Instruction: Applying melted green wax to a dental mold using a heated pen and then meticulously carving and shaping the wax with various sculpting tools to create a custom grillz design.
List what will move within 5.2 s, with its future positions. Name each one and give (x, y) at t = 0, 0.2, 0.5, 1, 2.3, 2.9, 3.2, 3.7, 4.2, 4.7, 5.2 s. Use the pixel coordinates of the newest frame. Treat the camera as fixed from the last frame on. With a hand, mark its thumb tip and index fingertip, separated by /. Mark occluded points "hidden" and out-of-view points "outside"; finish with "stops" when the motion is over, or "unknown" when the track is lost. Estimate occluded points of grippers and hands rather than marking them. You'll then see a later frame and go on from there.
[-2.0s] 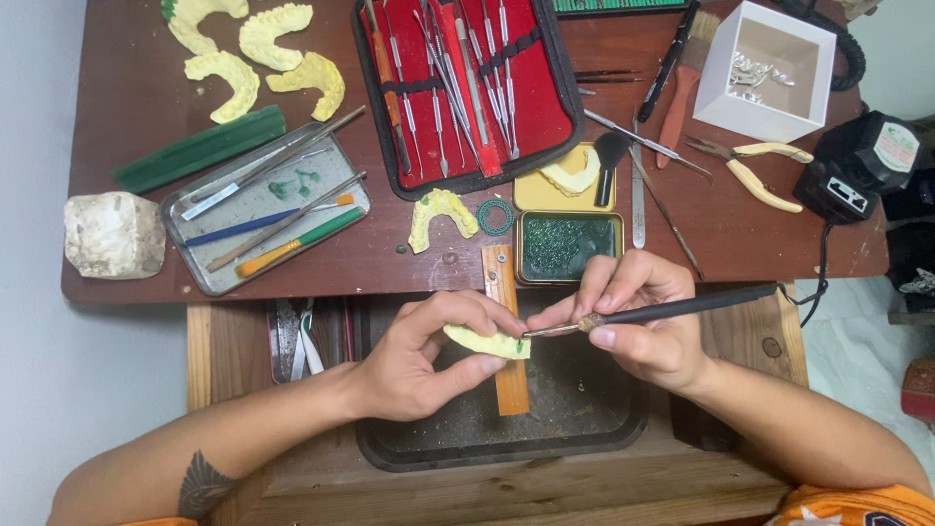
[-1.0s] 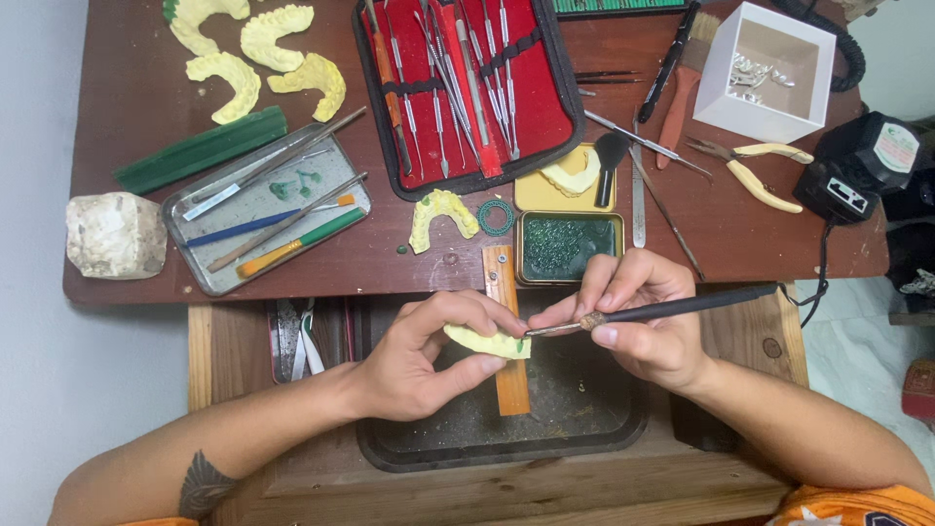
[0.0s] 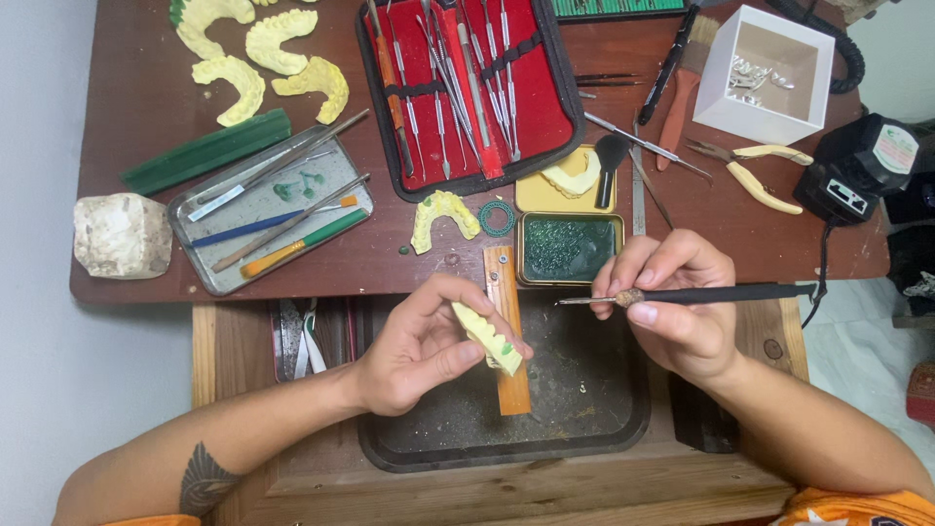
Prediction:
yellow dental mold with green wax spot: (488, 338) (487, 336) (488, 333) (485, 316) (508, 315) stops
black heated wax pen: (687, 295) (689, 289) (719, 257) (717, 255) (699, 261) stops
left hand: (480, 350)/(493, 316) (477, 351)/(490, 313) (475, 345)/(483, 305) (501, 362)/(487, 279) (510, 366)/(507, 273) (510, 368)/(508, 274) (511, 373)/(512, 276) (505, 377)/(510, 282) (506, 374)/(511, 283) (511, 371)/(513, 280) (512, 372)/(516, 287)
right hand: (634, 314)/(649, 285) (635, 305)/(651, 275) (644, 266)/(654, 234) (630, 254)/(644, 233) (615, 253)/(629, 244) stops

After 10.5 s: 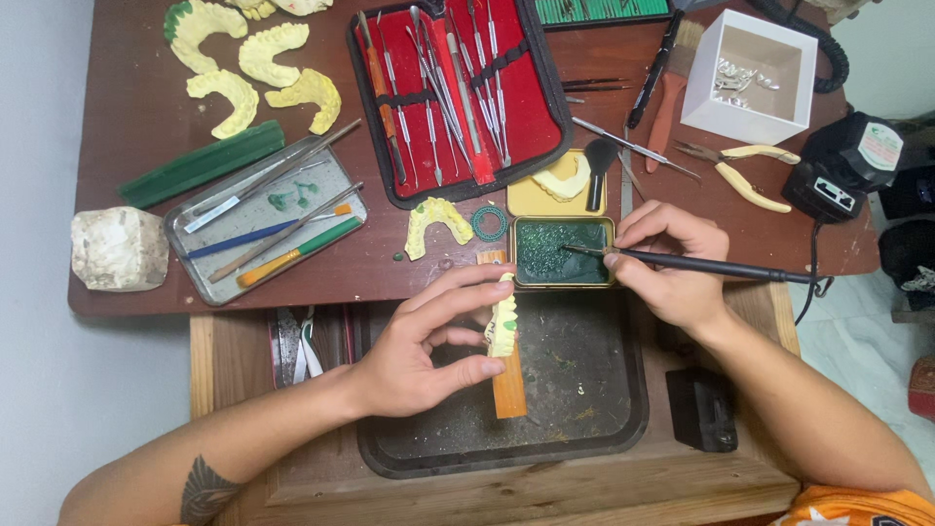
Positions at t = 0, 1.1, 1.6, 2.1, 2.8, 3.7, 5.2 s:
yellow dental mold with green wax spot: (501, 320) (488, 350) stops
black heated wax pen: (690, 263) (647, 318) stops
left hand: (502, 365)/(509, 286) (473, 368)/(520, 314) (471, 370)/(518, 315) (477, 375)/(520, 319) stops
right hand: (605, 251)/(620, 246) (580, 353)/(586, 320) (585, 353)/(599, 324) stops

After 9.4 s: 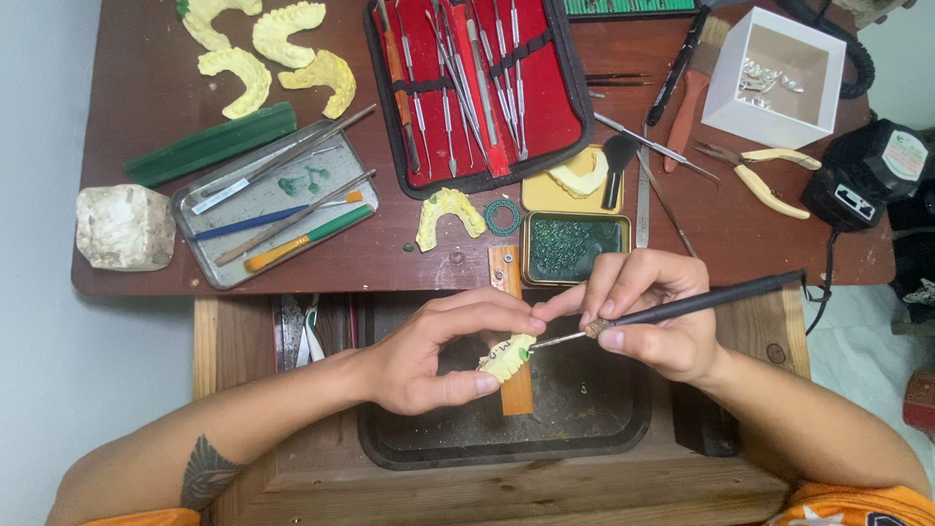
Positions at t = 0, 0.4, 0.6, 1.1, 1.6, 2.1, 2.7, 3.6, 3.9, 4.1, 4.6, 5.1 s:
yellow dental mold with green wax spot: (507, 358) (507, 359) (507, 359) (508, 359) (507, 360) (508, 360) (510, 361) (507, 366) (507, 366) (507, 366) (511, 368) (513, 331)
black heated wax pen: (666, 311) (665, 309) (666, 309) (666, 310) (667, 310) (668, 310) (672, 312) (669, 314) (670, 313) (670, 313) (676, 312) (737, 276)
left hand: (492, 382)/(540, 325) (491, 380)/(539, 325) (492, 381)/(537, 327) (493, 382)/(538, 325) (493, 384)/(539, 327) (493, 388)/(538, 331) (494, 388)/(537, 331) (494, 394)/(534, 332) (494, 396)/(534, 334) (494, 397)/(534, 335) (500, 402)/(536, 337) (512, 381)/(517, 329)
right hand: (601, 343)/(610, 320) (601, 338)/(610, 319) (602, 339)/(612, 320) (596, 340)/(607, 320) (598, 342)/(609, 322) (599, 342)/(607, 322) (601, 343)/(612, 324) (604, 349)/(612, 326) (603, 347)/(613, 324) (605, 347)/(614, 324) (608, 349)/(615, 326) (673, 291)/(688, 261)

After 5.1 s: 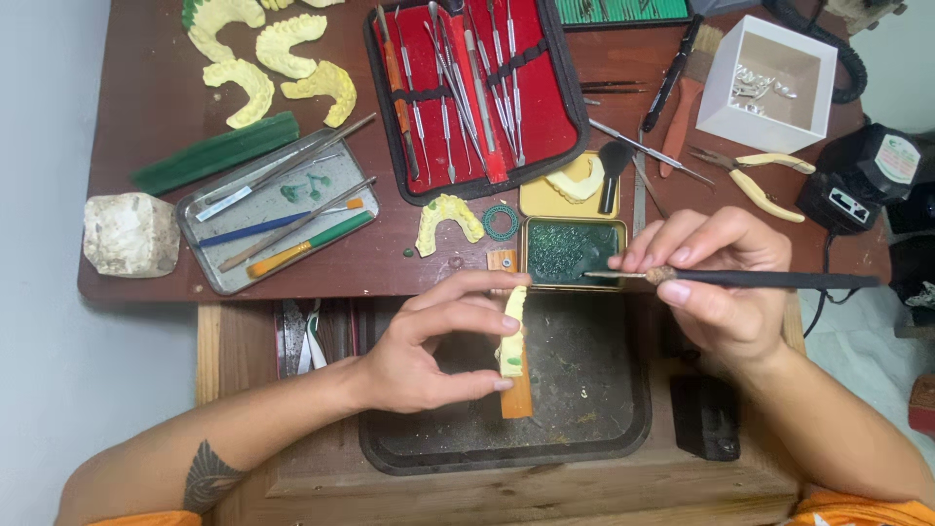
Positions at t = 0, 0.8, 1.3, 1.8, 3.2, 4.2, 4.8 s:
yellow dental mold with green wax spot: (511, 333) (494, 322) (492, 311) (483, 315) (475, 328) stops
black heated wax pen: (730, 278) (697, 269) stops
left hand: (511, 382)/(515, 331) (473, 317)/(528, 287) (458, 290)/(498, 279) (501, 354)/(486, 271) (489, 329)/(486, 279) (492, 326)/(478, 304) (500, 330)/(496, 295)
right hand: (668, 293)/(682, 264) (616, 265)/(629, 241) (612, 262)/(628, 252) stops

